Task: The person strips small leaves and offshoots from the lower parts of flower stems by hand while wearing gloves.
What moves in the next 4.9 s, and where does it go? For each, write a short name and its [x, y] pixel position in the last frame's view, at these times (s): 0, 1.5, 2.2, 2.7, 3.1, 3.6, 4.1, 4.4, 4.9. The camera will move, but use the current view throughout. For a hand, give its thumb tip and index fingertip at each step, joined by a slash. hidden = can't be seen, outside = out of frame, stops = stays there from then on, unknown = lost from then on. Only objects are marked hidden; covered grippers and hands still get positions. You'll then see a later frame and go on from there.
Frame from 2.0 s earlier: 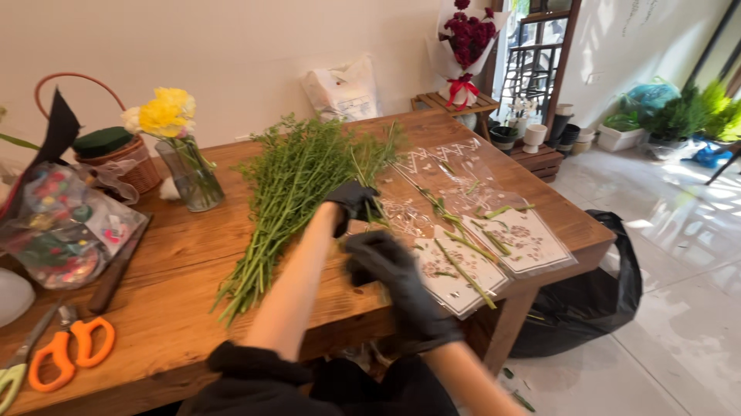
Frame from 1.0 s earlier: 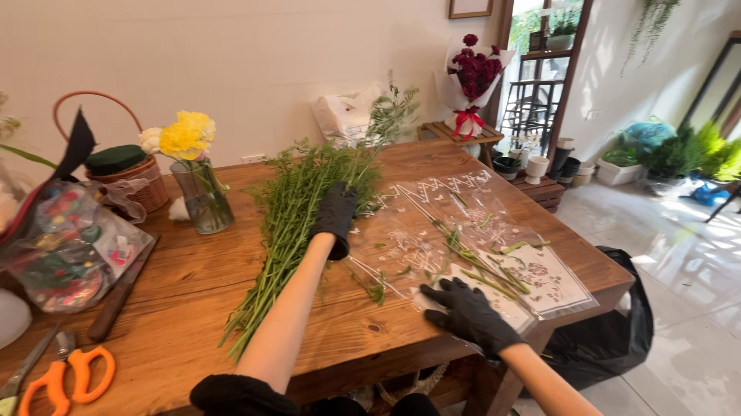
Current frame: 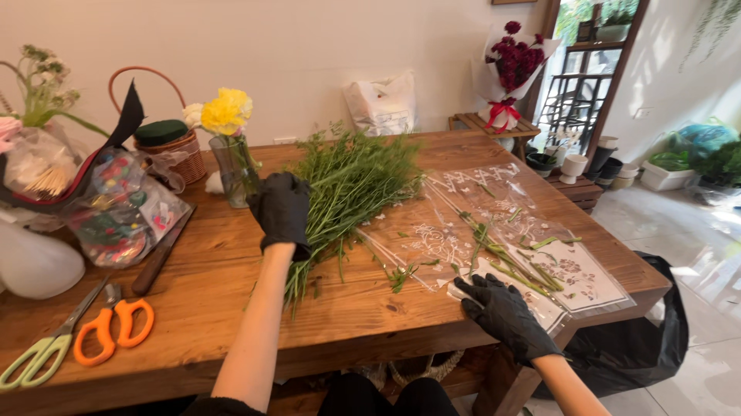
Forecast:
leafy green flower stem: [345, 172] [439, 191] [456, 168] [457, 176] [456, 170] [465, 163] [466, 171] [467, 170] [441, 161]
left hand: [303, 181]/[298, 193] [470, 284]/[459, 270] [468, 173]/[448, 181] [467, 186]/[459, 193] [472, 193]/[457, 189] [467, 173]/[457, 172] [470, 168]/[470, 169] [461, 167]/[460, 167] [429, 148]/[438, 147]
right hand: [467, 303]/[455, 279] [461, 190]/[444, 204] [472, 197]/[467, 200] [467, 190]/[461, 202] [472, 185]/[463, 198] [487, 176]/[488, 201] [486, 190]/[490, 206] [479, 192]/[483, 209] [503, 217]/[502, 234]

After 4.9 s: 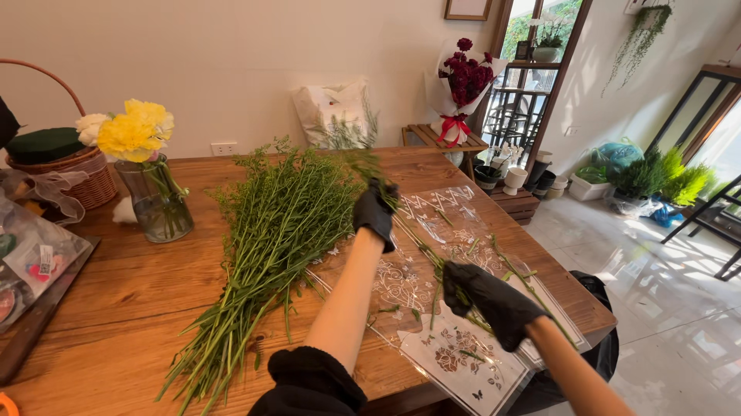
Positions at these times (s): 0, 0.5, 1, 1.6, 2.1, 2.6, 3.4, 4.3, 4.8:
leafy green flower stem: [388, 202] [349, 197] [383, 204] [432, 250] [451, 266] [514, 253] [423, 298] [430, 296] [430, 296]
left hand: [375, 182]/[385, 181] [336, 191]/[333, 189] [375, 194]/[388, 189] [448, 280]/[433, 276] [459, 312]/[443, 319] [388, 271]/[380, 260] [333, 281]/[336, 271] [323, 255]/[350, 232] [463, 342]/[462, 322]
right hand: [456, 275]/[455, 294] [513, 273]/[506, 294] [433, 255]/[409, 263] [446, 303]/[439, 311] [465, 322]/[454, 326] [522, 298]/[504, 304] [482, 347]/[474, 369] [357, 346]/[365, 325] [474, 273]/[469, 261]

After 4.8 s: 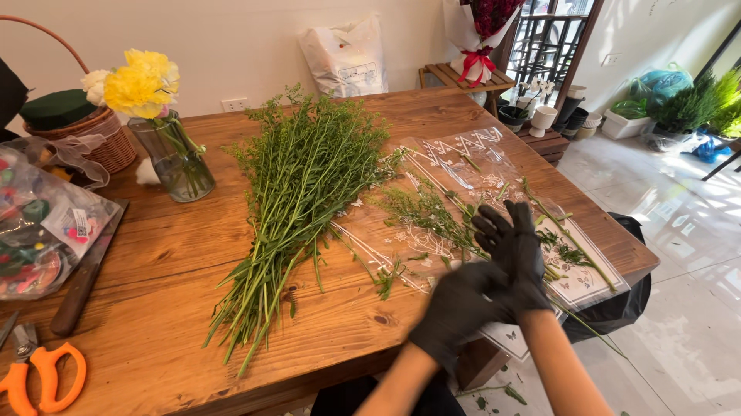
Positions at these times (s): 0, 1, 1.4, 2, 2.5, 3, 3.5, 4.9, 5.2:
leafy green flower stem: [461, 237] [438, 229] [416, 219] [407, 229] [417, 234] [408, 227] [406, 226] [413, 233] [411, 235]
left hand: [498, 287]/[496, 267] [420, 192]/[420, 194] [406, 188]/[412, 202] [406, 196]/[402, 194] [389, 193]/[402, 197] [391, 201]/[403, 198] [397, 200]/[400, 199] [395, 207]/[406, 196] [391, 205]/[400, 195]
right hand: [509, 217]/[503, 204] [442, 251]/[444, 241] [416, 192]/[411, 193] [394, 212]/[399, 216] [420, 220]/[421, 222] [404, 215]/[410, 201] [405, 214]/[412, 208] [414, 221]/[418, 217] [412, 229]/[417, 215]

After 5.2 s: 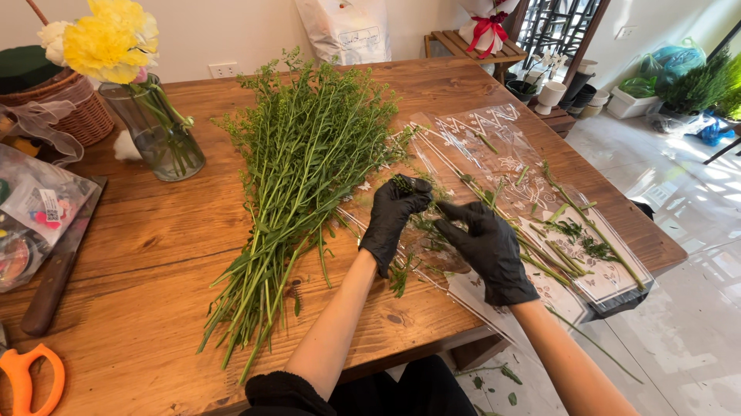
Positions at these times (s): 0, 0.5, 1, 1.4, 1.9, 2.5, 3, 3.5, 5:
leafy green flower stem: [447, 237] [448, 235] [456, 239] [450, 238] [453, 239] [499, 210] [486, 220] [455, 243] [453, 232]
left hand: [407, 191]/[417, 180] [423, 196]/[421, 181] [424, 181]/[424, 167] [437, 204]/[434, 206] [440, 202]/[435, 203] [424, 195]/[425, 198] [430, 191]/[428, 181] [401, 179]/[417, 183] [413, 173]/[414, 187]
right hand: [438, 223]/[443, 207] [444, 223]/[447, 210] [452, 206]/[445, 216] [434, 224]/[436, 223] [449, 242]/[460, 251] [510, 212]/[498, 190] [495, 229]/[491, 223] [440, 196]/[434, 185] [426, 220]/[428, 222]

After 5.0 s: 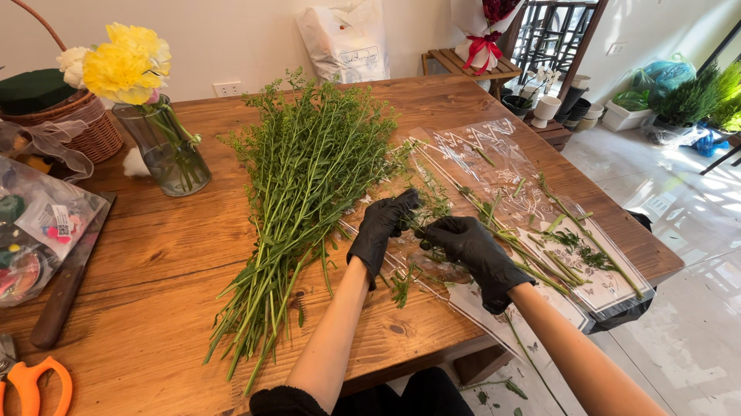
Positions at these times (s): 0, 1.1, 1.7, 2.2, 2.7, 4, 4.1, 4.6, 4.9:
leafy green flower stem: [449, 243] [447, 244] [447, 247] [447, 249] [458, 248] [476, 265] [477, 270] [476, 273] [461, 271]
left hand: [409, 185]/[411, 199] [381, 184]/[382, 175] [410, 199]/[415, 187] [420, 209]/[421, 192] [411, 202]/[426, 211] [428, 213]/[423, 201] [428, 209]/[419, 193] [420, 195]/[422, 182] [408, 196]/[411, 182]
right hand: [422, 231]/[425, 234] [417, 224]/[419, 231] [406, 213]/[405, 217] [412, 215]/[416, 227] [429, 230]/[430, 236] [485, 270]/[481, 263] [488, 278]/[484, 269] [449, 216]/[450, 211] [423, 223]/[414, 201]

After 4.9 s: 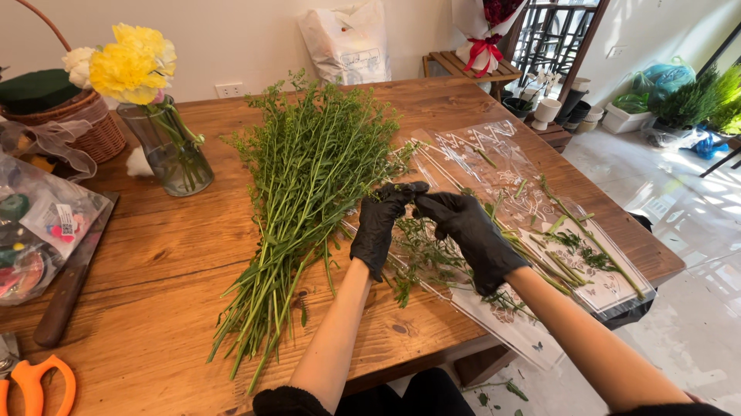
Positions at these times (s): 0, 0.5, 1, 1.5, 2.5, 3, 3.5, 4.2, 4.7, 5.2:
leafy green flower stem: [461, 268] [456, 266] [469, 263] [464, 264] [461, 265] [456, 272] [444, 265] [429, 249] [489, 231] [487, 263]
left hand: [409, 195]/[411, 181] [391, 188]/[399, 189] [424, 200]/[431, 208] [405, 202]/[419, 209] [443, 214]/[438, 216] [421, 194]/[410, 210] [429, 197]/[416, 204] [408, 194]/[398, 199] [379, 199]/[387, 211] [423, 227]/[430, 218]
right hand: [424, 221]/[415, 200] [413, 222]/[416, 227] [467, 211]/[459, 212] [438, 221]/[435, 224] [437, 227]/[435, 226] [467, 237]/[469, 231] [419, 216]/[421, 204] [419, 250]/[425, 248] [487, 232]/[488, 224] [487, 245]/[483, 247]

